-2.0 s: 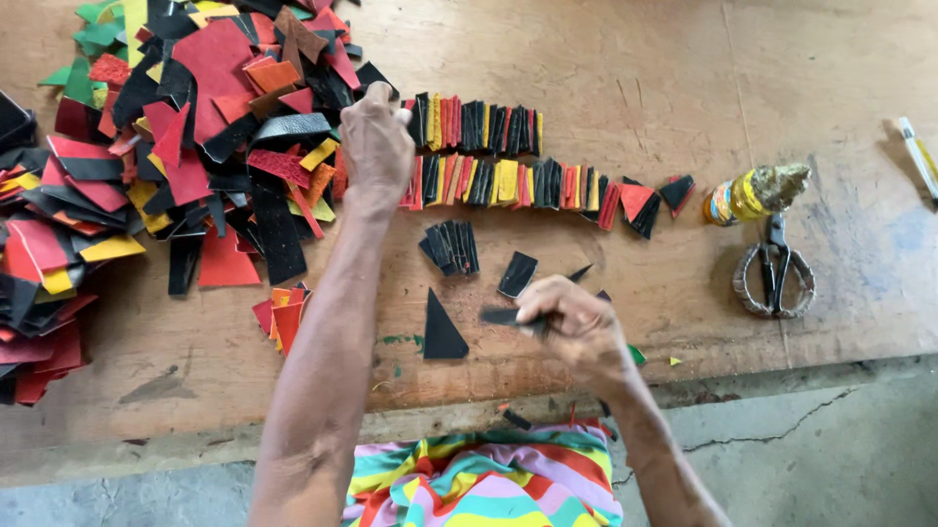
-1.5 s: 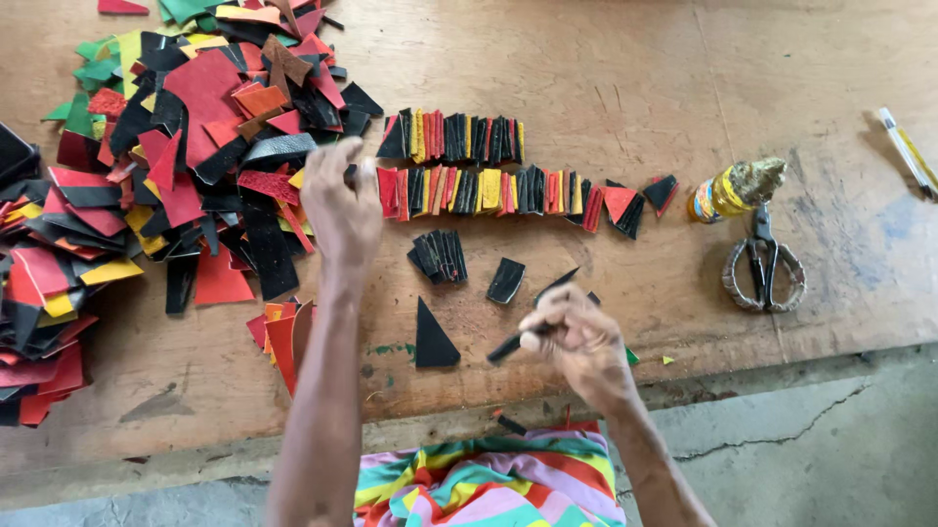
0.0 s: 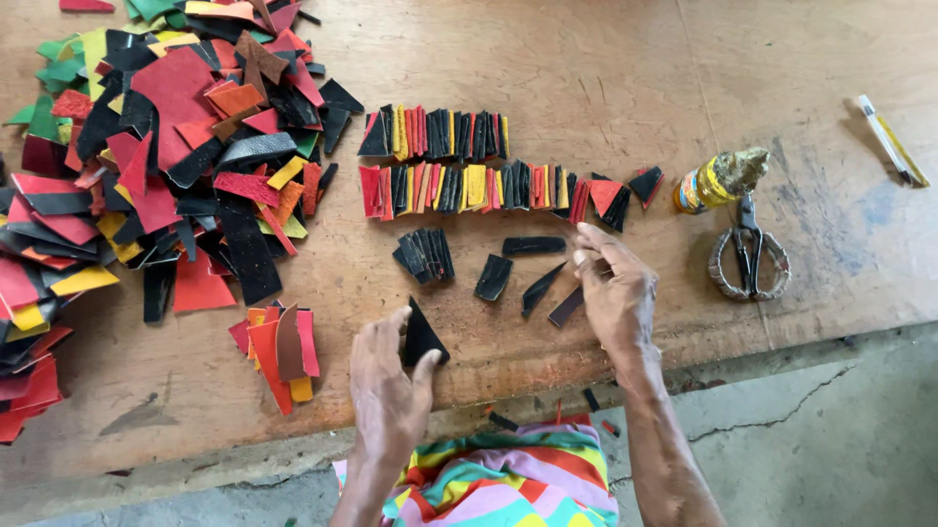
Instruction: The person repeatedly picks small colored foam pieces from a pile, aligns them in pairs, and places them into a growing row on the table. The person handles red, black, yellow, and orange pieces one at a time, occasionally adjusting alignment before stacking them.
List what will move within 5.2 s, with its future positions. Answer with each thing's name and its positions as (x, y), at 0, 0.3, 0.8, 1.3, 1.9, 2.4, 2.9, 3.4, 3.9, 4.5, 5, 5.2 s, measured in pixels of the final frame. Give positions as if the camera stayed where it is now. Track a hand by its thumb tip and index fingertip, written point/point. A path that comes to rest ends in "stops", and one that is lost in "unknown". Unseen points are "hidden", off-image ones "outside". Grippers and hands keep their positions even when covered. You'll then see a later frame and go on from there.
large black foam triangle: (421, 338) (434, 339) (438, 335) stops
red foam triangle: (602, 195) (602, 195) (602, 195) (602, 195) (606, 204) (655, 242) (600, 318) (621, 307) (601, 325) (557, 328) (549, 331) (548, 332)
dark brown foam rectangle: (566, 307) (566, 307) (566, 307) (566, 307) (566, 307) (566, 307) (566, 307) (585, 296) (553, 309) (535, 333) stops
left hand: (433, 354)/(404, 311) (427, 348)/(419, 307) (492, 313)/(487, 280) (561, 234)/(564, 194) (556, 206)/(575, 167) (598, 189)/(629, 137) (526, 280)/(523, 249) (576, 311)/(573, 289) (553, 315)/(549, 295) (531, 338)/(534, 320) stops
right hand: (578, 252)/(583, 223) (600, 280)/(602, 261) (518, 353)/(515, 335) (615, 235)/(632, 211) (617, 200)/(618, 185) (638, 241)/(660, 227) (617, 317)/(613, 301) (633, 310)/(642, 278) (617, 334)/(630, 323) (564, 341)/(574, 308) (557, 343)/(565, 312) (556, 345)/(566, 313)

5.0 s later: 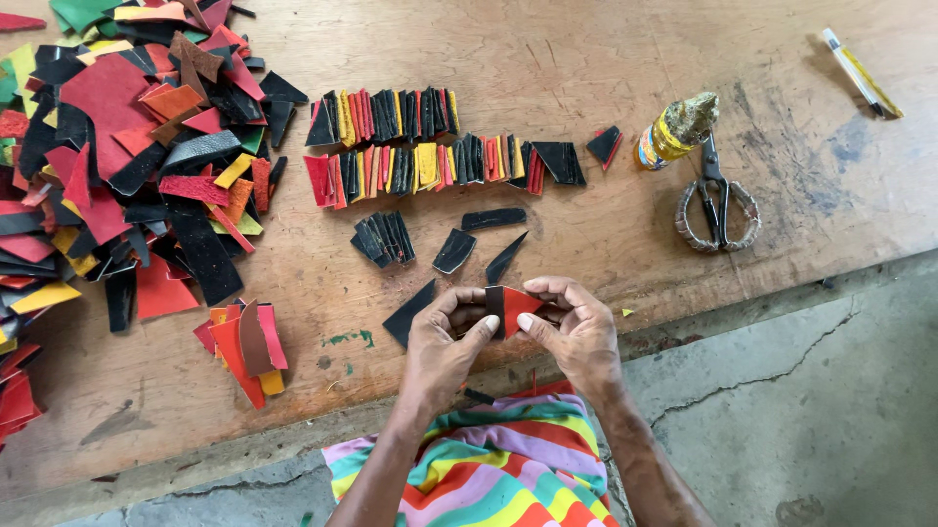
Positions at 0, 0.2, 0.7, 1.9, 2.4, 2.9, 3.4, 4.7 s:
red foam triangle: (519, 309) (518, 310) (567, 297) (461, 301) (477, 304) (539, 308) (500, 300) (403, 296)
dark brown foam rectangle: (494, 312) (493, 312) (490, 317) (466, 342) stops
stack of black foam pieces: (383, 239) (383, 239) (383, 239) (435, 324) (440, 320) (370, 247) (384, 250) (377, 257)
small black foam triangle: hidden hidden hidden hidden hidden (491, 315) (465, 296) hidden
left hand: (496, 320)/(495, 296) (494, 321)/(494, 298) (486, 328)/(483, 306) (418, 305)/(433, 297) (424, 296)/(436, 298) (355, 256)/(356, 233) (389, 284)/(390, 255) (353, 272)/(354, 251)
right hand: (522, 319)/(528, 288) (522, 321)/(530, 289) (563, 297)/(567, 270) (431, 305)/(424, 285) (449, 301)/(443, 275) (507, 314)/(509, 307) (477, 287)/(474, 281) (379, 280)/(387, 273)

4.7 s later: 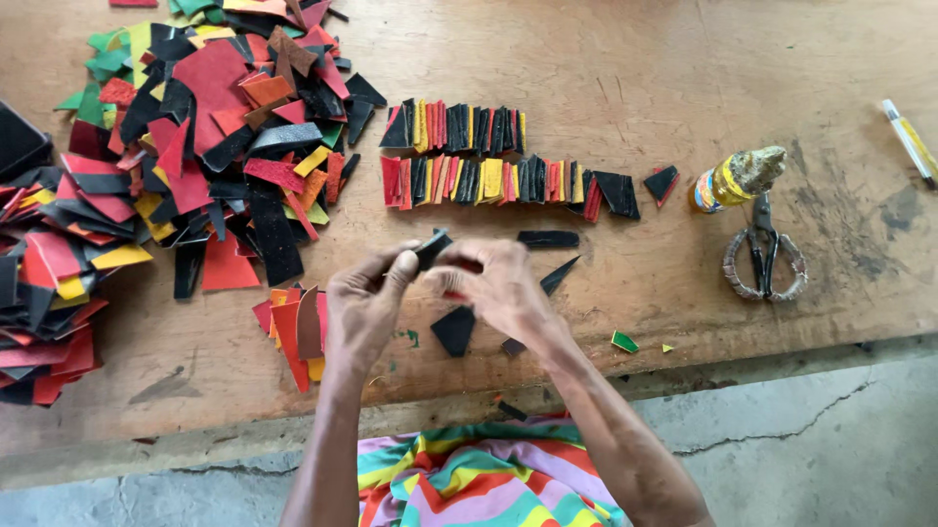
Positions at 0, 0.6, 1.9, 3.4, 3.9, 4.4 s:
red foam triangle: (457, 290) (490, 317) (560, 329) (529, 300) (528, 299) (521, 309)
stack of black foam pieces: (429, 250) (456, 272) (395, 256) stops
tapered black foam piece: hidden hidden (506, 288) (504, 301) (504, 302) (498, 315)
left hand: (413, 261)/(414, 241) (441, 296)/(452, 265) (490, 314)/(500, 298) (502, 313)/(501, 292) (504, 313)/(503, 291) (497, 305)/(502, 294)
right hand: (437, 271)/(441, 266) (453, 291)/(452, 295) (564, 277)/(536, 283) (534, 313)/(539, 282) (532, 313)/(539, 283) (528, 320)/(530, 291)

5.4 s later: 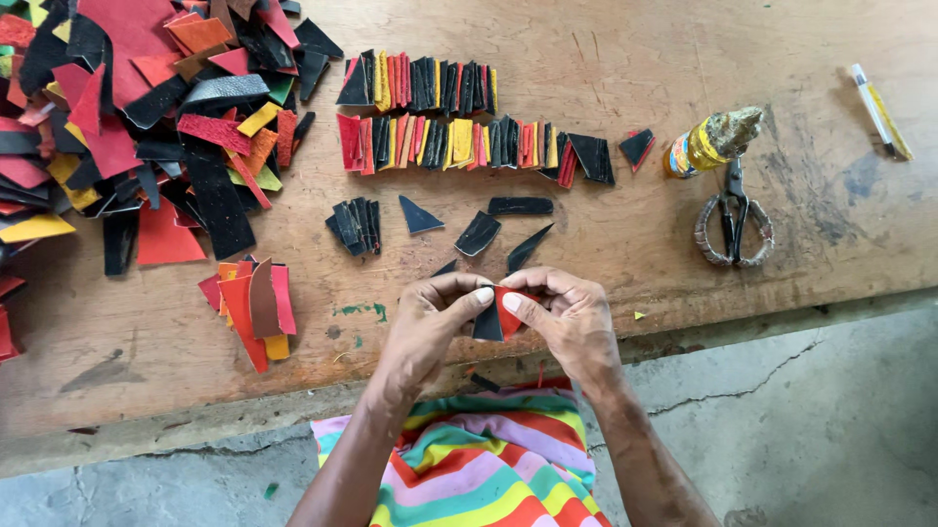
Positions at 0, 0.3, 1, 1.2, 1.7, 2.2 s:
left hand: (486, 294)/(493, 289) (485, 294)/(494, 289) (496, 303)/(501, 296) (492, 301)/(496, 271) stops
right hand: (511, 304)/(507, 285) (514, 299)/(509, 285) (516, 301)/(512, 289) (525, 291)/(521, 278) (520, 293)/(514, 284) (517, 294)/(512, 287)

